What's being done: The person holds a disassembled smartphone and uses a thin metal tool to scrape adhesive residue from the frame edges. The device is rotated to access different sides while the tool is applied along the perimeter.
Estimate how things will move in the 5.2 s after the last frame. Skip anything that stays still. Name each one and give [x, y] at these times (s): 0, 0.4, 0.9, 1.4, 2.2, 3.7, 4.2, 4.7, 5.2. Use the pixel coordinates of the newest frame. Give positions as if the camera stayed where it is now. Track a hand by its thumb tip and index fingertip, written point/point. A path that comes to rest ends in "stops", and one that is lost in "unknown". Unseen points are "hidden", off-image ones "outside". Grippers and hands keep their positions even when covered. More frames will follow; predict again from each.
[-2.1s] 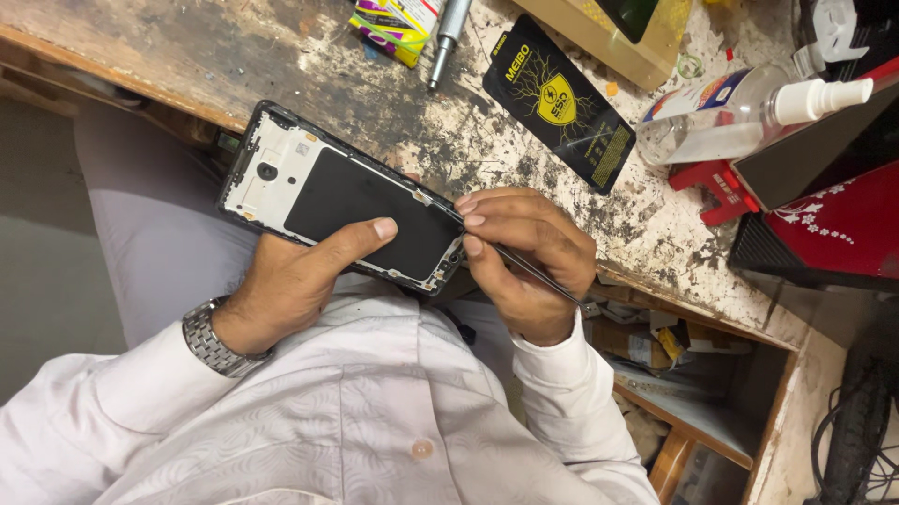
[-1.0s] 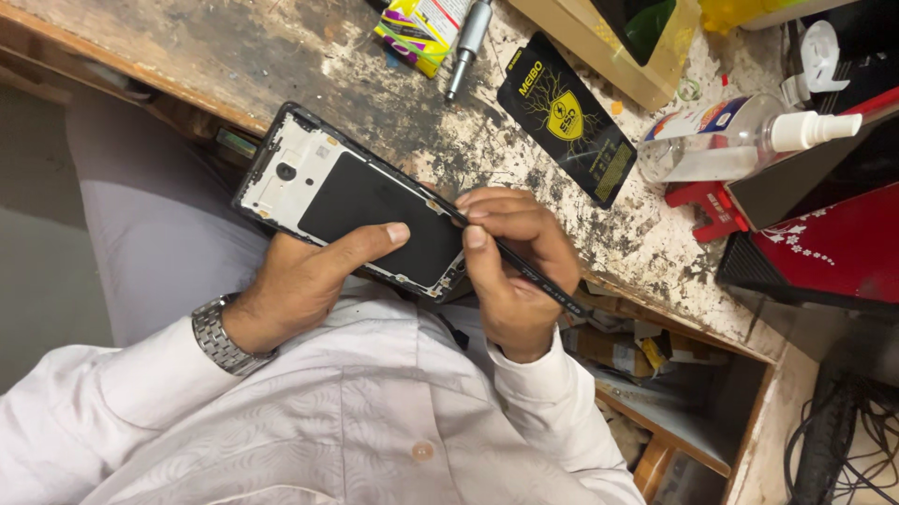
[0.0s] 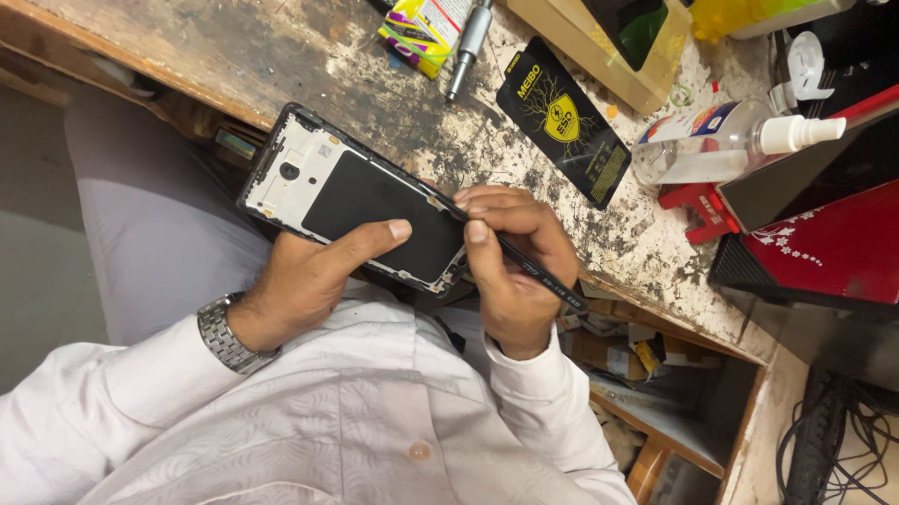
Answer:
thin black metal tweezers: [514, 252] [499, 249] [492, 251] [460, 245] [512, 255] [597, 210] [572, 289] [555, 286] [544, 279]
right hand: [470, 221]/[478, 221] [459, 219]/[464, 216] [447, 219]/[452, 217] [416, 210]/[422, 204] [465, 222]/[480, 204] [563, 160]/[576, 156] [525, 262]/[537, 235] [502, 253]/[520, 248] [491, 249]/[512, 246]

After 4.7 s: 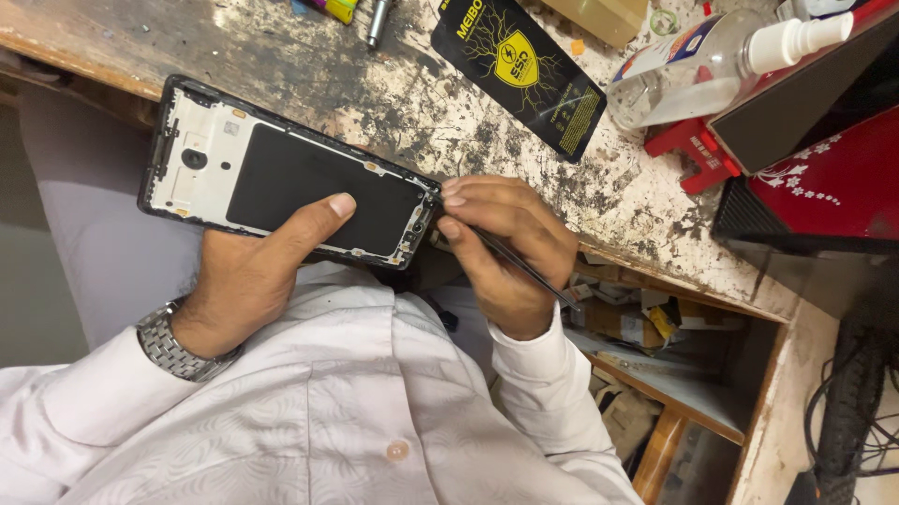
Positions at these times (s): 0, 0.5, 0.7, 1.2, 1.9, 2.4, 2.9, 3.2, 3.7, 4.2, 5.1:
disassembled smartphone frame: [291, 174] [285, 175] [285, 175] [282, 173] [282, 172] [284, 179] [279, 169] [282, 176] [280, 172] [281, 178] [281, 193]
thin black metal tweezers: [501, 250] [488, 242] [488, 244] [486, 237] [480, 245] [477, 252] [485, 247] [478, 252] [485, 247] [489, 255] [432, 236]
left hand: [338, 210]/[338, 184] [337, 211]/[335, 180] [337, 211]/[335, 180] [338, 211]/[337, 180] [336, 211]/[332, 177] [339, 216]/[342, 194] [334, 211]/[333, 177] [336, 216]/[338, 188] [335, 211]/[340, 180] [334, 217]/[339, 185] [347, 237]/[352, 214]
right hand: [440, 217]/[456, 209] [427, 213]/[445, 208] [426, 213]/[443, 208] [424, 213]/[441, 201] [437, 220]/[440, 206] [427, 219]/[435, 211] [435, 216]/[437, 208] [429, 221]/[432, 213] [431, 216]/[435, 212] [433, 221]/[439, 214] [411, 203]/[413, 193]

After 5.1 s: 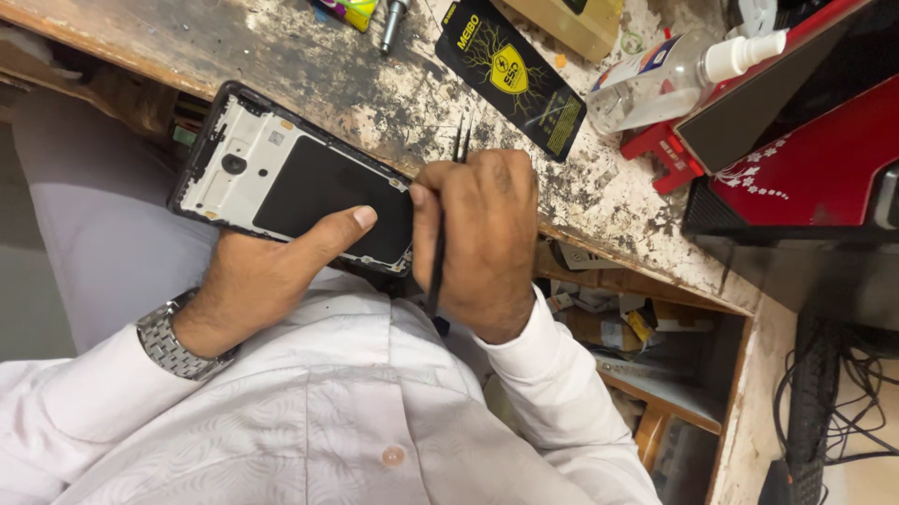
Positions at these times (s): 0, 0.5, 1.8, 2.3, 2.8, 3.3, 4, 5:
thin black metal tweezers: [445, 217] [529, 227] [478, 226] [476, 221] [484, 231] [476, 228] [463, 240] [467, 232]
left hand: [363, 223]/[365, 203] [355, 224]/[358, 198] [333, 205]/[327, 172] [336, 209]/[332, 178] [339, 210]/[338, 176] [341, 212]/[341, 186] [339, 214]/[345, 190] [338, 209]/[340, 180]
right hand: [425, 188]/[429, 177] [500, 158]/[499, 184] [421, 202]/[432, 198] [423, 197]/[433, 193] [427, 203]/[441, 202] [422, 202]/[433, 198] [407, 211]/[418, 204] [414, 203]/[427, 202]

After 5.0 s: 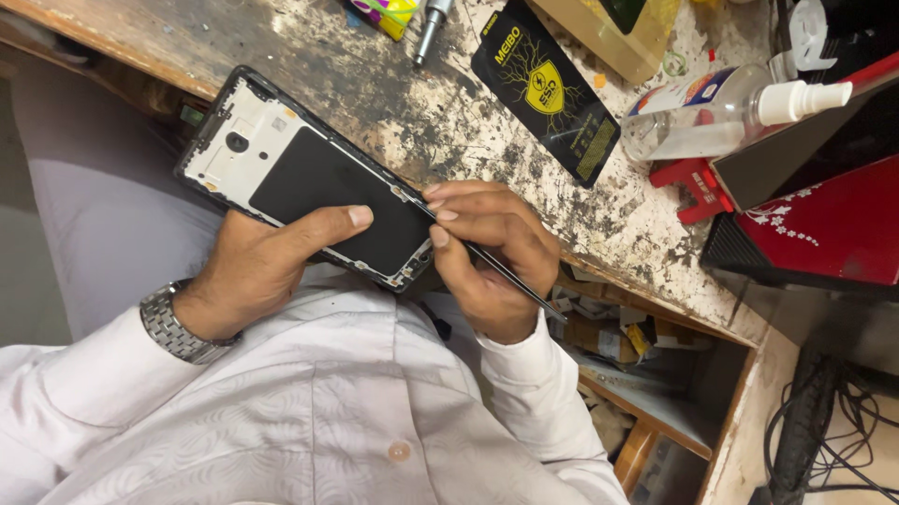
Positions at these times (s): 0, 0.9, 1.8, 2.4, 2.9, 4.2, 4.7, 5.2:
left hand: [357, 219]/[362, 188] [357, 219]/[362, 188] [362, 223]/[369, 193] [363, 221]/[370, 193] [362, 225]/[369, 194] [362, 223]/[369, 198] [368, 229]/[374, 207] [368, 225]/[377, 200]
right hand: [438, 223]/[452, 225] [442, 218]/[453, 219] [441, 217]/[455, 219] [443, 226]/[458, 225] [431, 228]/[447, 227] [433, 223]/[447, 225] [425, 220]/[441, 216] [420, 219]/[435, 211]

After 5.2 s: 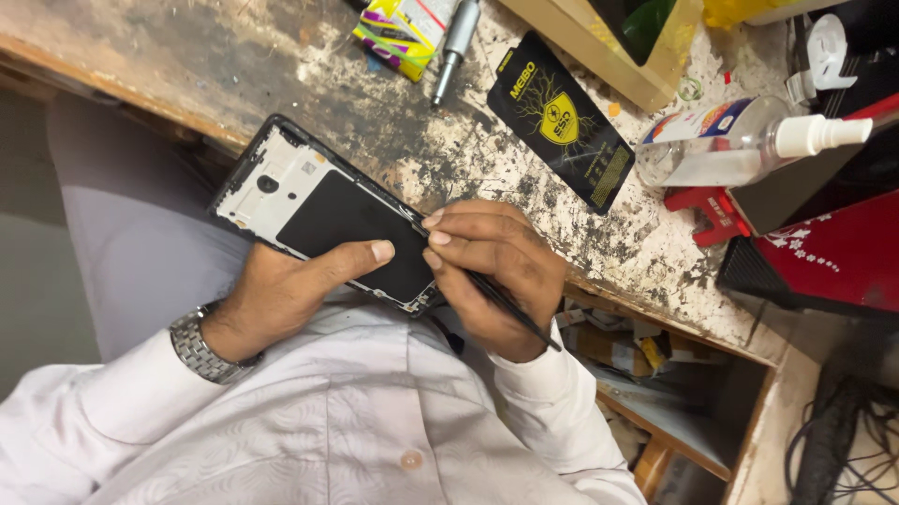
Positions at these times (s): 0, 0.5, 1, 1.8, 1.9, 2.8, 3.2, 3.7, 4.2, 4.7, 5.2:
thin black metal tweezers: [486, 286] [498, 279] [493, 280] [509, 268] [509, 267] [498, 263] [491, 268] [501, 283] [514, 298] [417, 255] [479, 270]
right hand: [429, 250]/[443, 245] [446, 246]/[461, 243] [432, 239]/[446, 233] [452, 231]/[467, 233] [449, 228]/[464, 230] [439, 227]/[453, 226] [436, 235]/[448, 234] [448, 249]/[461, 244] [453, 258]/[464, 250] [393, 240]/[385, 237] [427, 249]/[452, 251]

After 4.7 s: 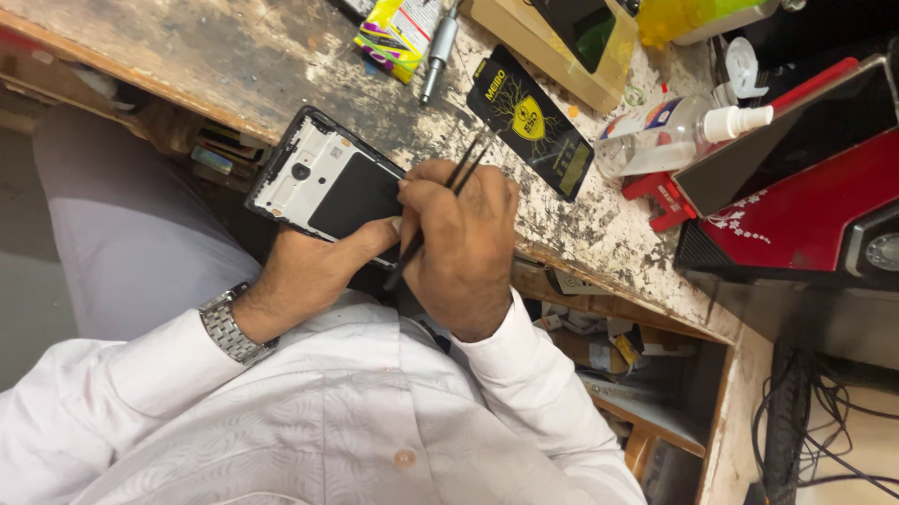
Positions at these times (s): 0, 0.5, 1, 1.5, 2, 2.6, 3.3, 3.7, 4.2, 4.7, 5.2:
disassembled smartphone frame: [358, 196] [359, 195] [362, 192] [363, 189] [522, 234] [647, 262] [448, 167] [453, 167] [446, 163] [384, 183] [371, 186]
thin black metal tweezers: [437, 210] [492, 218] [526, 238] [512, 231] [560, 260] [621, 296] [608, 236] [564, 221] [610, 235] [576, 254] [521, 253]
left hand: [392, 230]/[398, 206] [398, 229]/[399, 207] [398, 224]/[403, 200] [400, 221]/[406, 197] [484, 290]/[522, 231] [565, 255]/[618, 207] [483, 212]/[487, 191] [485, 210]/[484, 197] [479, 205]/[481, 177] [415, 211]/[411, 172] [405, 221]/[413, 194]
right hand: [412, 204]/[413, 190] [445, 203]/[467, 203] [481, 219]/[488, 203] [476, 196]/[476, 168] [607, 222]/[621, 203] [597, 213]/[642, 197] [551, 183]/[594, 189] [547, 184]/[570, 188] [588, 186]/[609, 195] [546, 220]/[560, 192] [461, 214]/[477, 208]

